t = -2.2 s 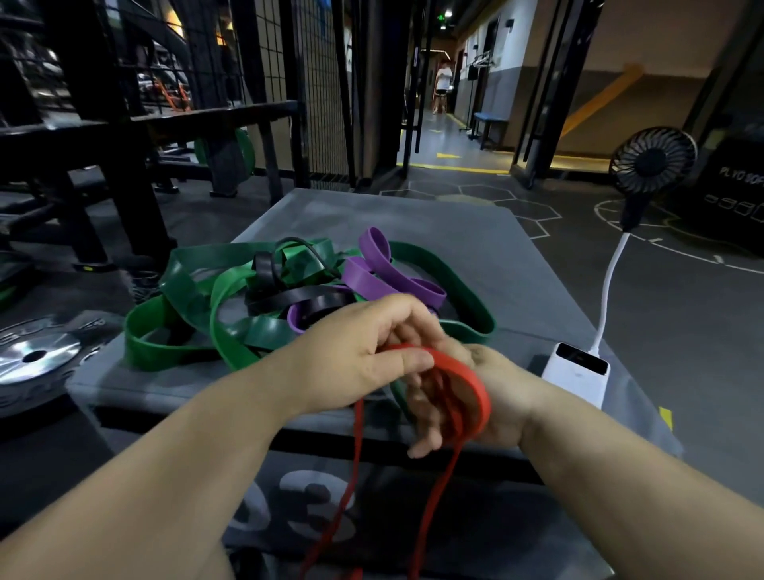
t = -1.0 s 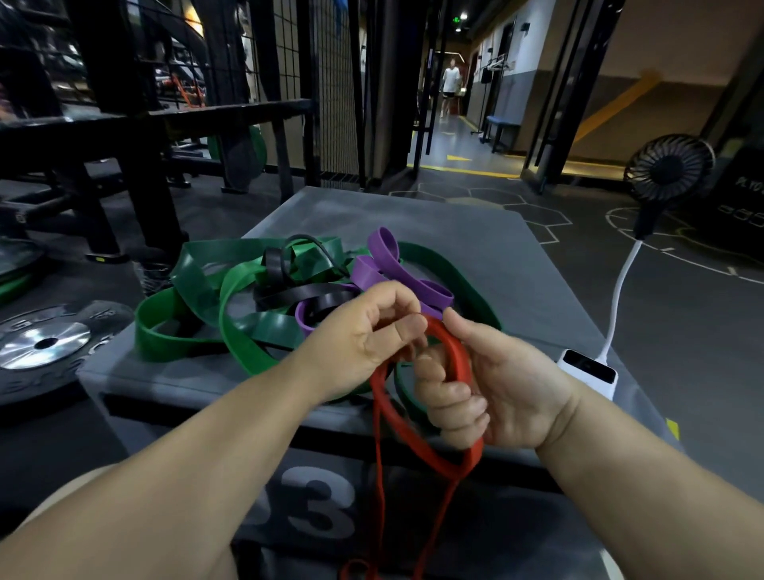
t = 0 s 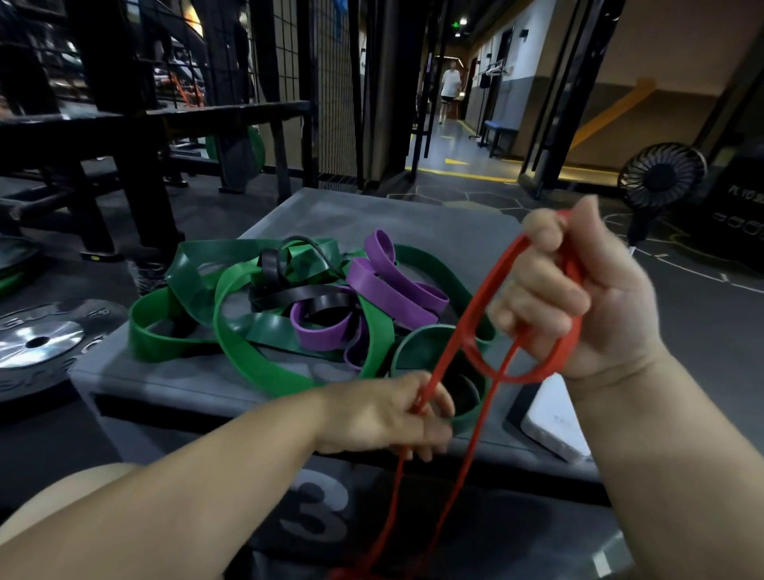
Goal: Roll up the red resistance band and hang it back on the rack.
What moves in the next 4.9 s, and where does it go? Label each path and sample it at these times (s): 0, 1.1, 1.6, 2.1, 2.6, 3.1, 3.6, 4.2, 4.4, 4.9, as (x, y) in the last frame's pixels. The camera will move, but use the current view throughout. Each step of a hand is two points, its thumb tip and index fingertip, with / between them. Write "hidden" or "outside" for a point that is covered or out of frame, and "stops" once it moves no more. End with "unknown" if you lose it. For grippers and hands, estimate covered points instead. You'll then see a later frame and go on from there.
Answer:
red resistance band: (495, 347) (431, 375) (480, 373) (447, 385) (414, 415) (419, 398) (444, 373) (457, 353) (496, 319) (546, 289)
left hand: (452, 425)/(451, 412) (424, 349)/(421, 363) (398, 365)/(399, 352) (404, 322)/(414, 326) (423, 310)/(437, 322) (415, 350)/(407, 323) (415, 292)/(433, 309) (456, 345)/(475, 349) (465, 379)/(454, 375) (417, 378)/(414, 387)
right hand: (552, 205)/(521, 247) (416, 307)/(410, 328) (448, 282)/(439, 315) (423, 323)/(415, 384) (451, 278)/(442, 351) (448, 291)/(449, 360) (441, 279)/(425, 342) (499, 232)/(450, 263) (599, 173)/(524, 186) (613, 171)/(596, 162)

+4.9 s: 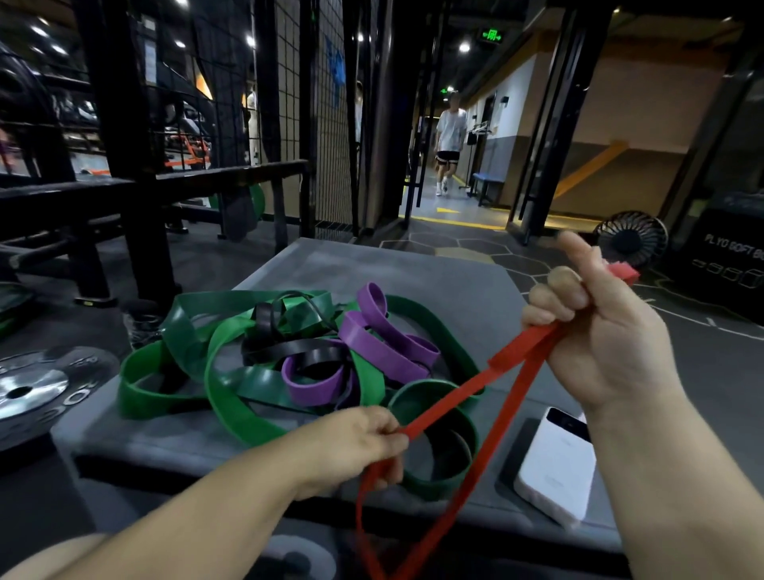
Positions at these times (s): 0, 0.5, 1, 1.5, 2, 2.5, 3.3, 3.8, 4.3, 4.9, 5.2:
red resistance band: (525, 353) (455, 414) (446, 434) (464, 459) (401, 478) (405, 482) (437, 464) (505, 386) (531, 379) (511, 397) (492, 411)
left hand: (406, 438)/(403, 449) (419, 413)/(439, 404) (409, 417)/(421, 390) (386, 355)/(390, 386) (393, 356)/(404, 374) (401, 352)/(415, 378) (420, 363)/(422, 372) (417, 488)/(420, 467) (413, 447)/(419, 447) (421, 430)/(399, 429) (429, 412)/(421, 416)
right hand: (577, 247)/(561, 239) (432, 336)/(420, 332) (394, 365)/(409, 401) (415, 363)/(423, 413) (417, 414)/(425, 432) (431, 358)/(427, 416) (458, 357)/(383, 336) (572, 265)/(503, 251) (574, 266)/(544, 252) (550, 291)/(535, 289) (503, 308)/(497, 298)

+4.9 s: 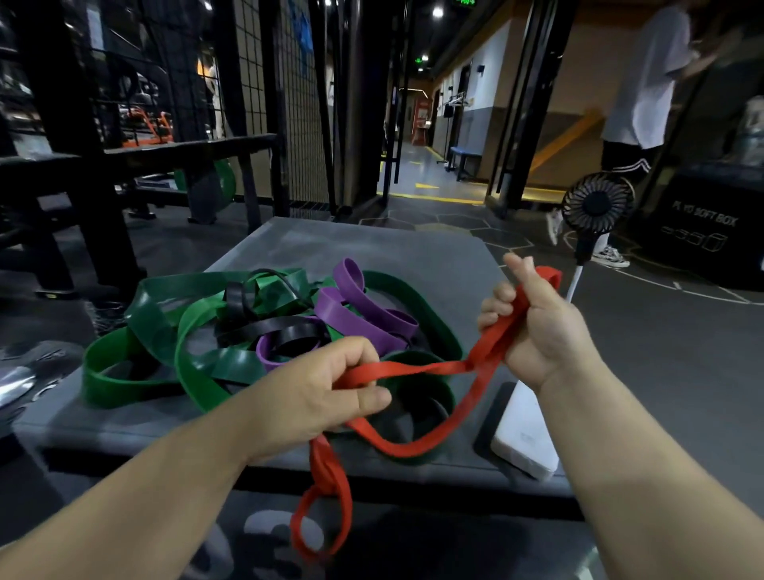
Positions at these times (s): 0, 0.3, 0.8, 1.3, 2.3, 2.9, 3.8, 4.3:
red resistance band: (483, 359) (465, 373) (396, 400) (385, 401) (495, 334) (431, 370) (389, 436) (371, 433)
left hand: (395, 395)/(373, 396) (401, 376)/(395, 382) (372, 330)/(397, 375) (375, 341)/(382, 397) (348, 423)/(379, 412) (343, 327)/(337, 355) (372, 340)/(350, 299) (342, 316)/(336, 311)
right hand: (521, 253)/(507, 253) (476, 272)/(470, 262) (382, 321)/(373, 324) (355, 369)/(369, 390) (551, 232)/(537, 271) (420, 309)/(430, 340) (416, 305)/(396, 389) (397, 312)/(367, 406)

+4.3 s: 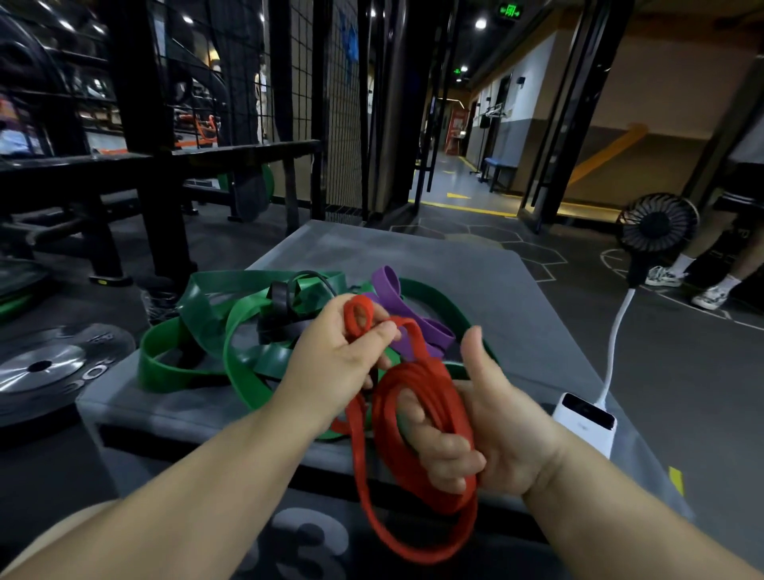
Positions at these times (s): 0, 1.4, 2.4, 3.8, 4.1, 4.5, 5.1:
red resistance band: (418, 442) (494, 377) (472, 390) (522, 368) (515, 370) (503, 381) (511, 370)
left hand: (390, 323)/(385, 318) (413, 367)/(417, 368) (371, 322)/(377, 352) (430, 423)/(447, 423) (445, 417)/(467, 423) (451, 424)/(458, 419) (448, 415)/(455, 429)
right hand: (453, 325)/(418, 415) (589, 256)/(586, 320) (542, 283)/(542, 350) (619, 238)/(581, 272) (603, 253)/(575, 283) (508, 301)/(524, 296) (542, 277)/(537, 298)

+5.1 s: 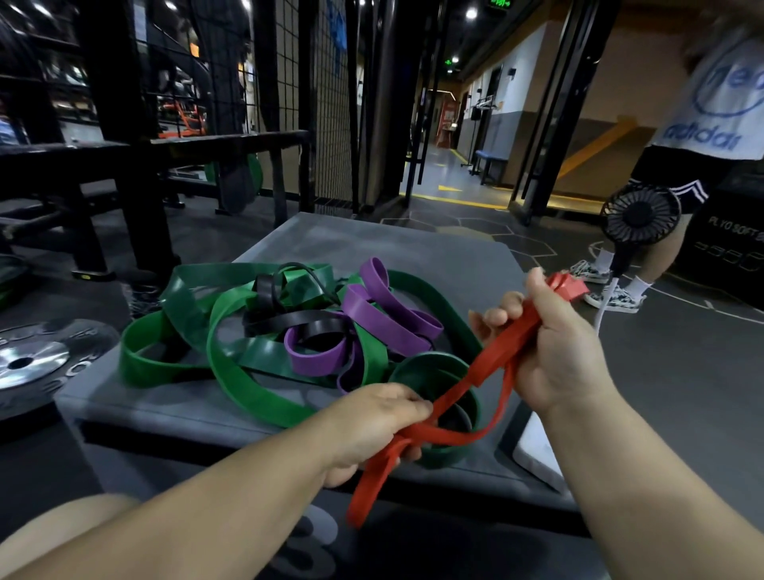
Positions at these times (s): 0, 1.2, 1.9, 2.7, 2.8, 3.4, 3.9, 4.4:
red resistance band: (495, 359) (455, 373) (487, 347) (462, 386) (456, 391) (454, 392) (452, 394) (449, 405)
left hand: (433, 404)/(440, 418) (448, 382)/(421, 386) (414, 357)/(394, 362) (472, 408)/(456, 392) (472, 404)/(451, 382) (445, 375)/(431, 379) (439, 378)/(431, 385) (467, 401)/(438, 367)
right hand: (526, 266)/(521, 287) (417, 334)/(445, 372) (478, 298)/(490, 337) (433, 310)/(433, 349) (431, 313)/(424, 351) (426, 318)/(417, 350) (428, 306)/(421, 358) (449, 308)/(418, 367)

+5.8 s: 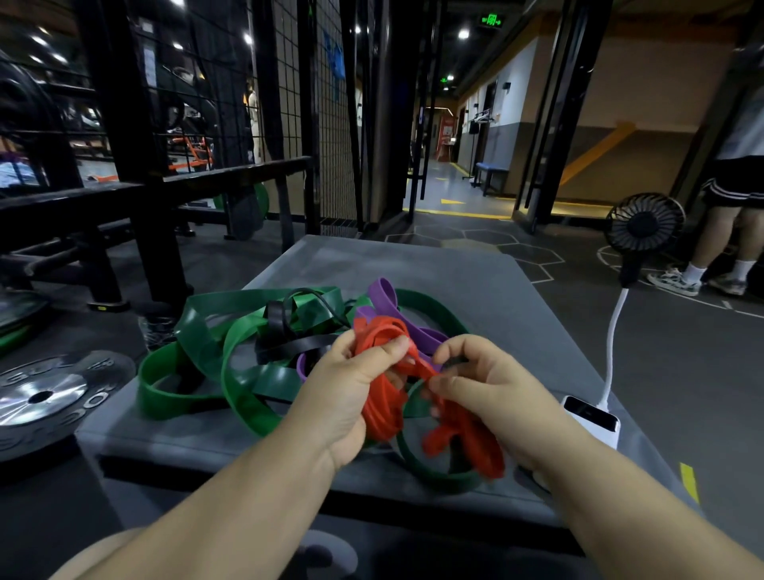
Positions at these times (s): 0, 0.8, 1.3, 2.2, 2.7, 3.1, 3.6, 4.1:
red resistance band: (400, 385) (426, 401) (430, 428) (377, 378) (352, 360) (355, 359) (374, 366) (340, 349)
left hand: (408, 339)/(402, 329) (435, 398)/(428, 388) (424, 392)/(419, 405) (342, 333)/(352, 304) (307, 287)/(311, 292) (319, 294)/(323, 300) (335, 308)/(348, 303) (284, 288)/(300, 288)
right hand: (426, 387)/(432, 369) (468, 339)/(478, 341) (478, 353)/(505, 377) (447, 437)/(459, 420) (440, 426)/(423, 413) (465, 375)/(458, 387) (498, 331)/(497, 348) (438, 367)/(447, 404)

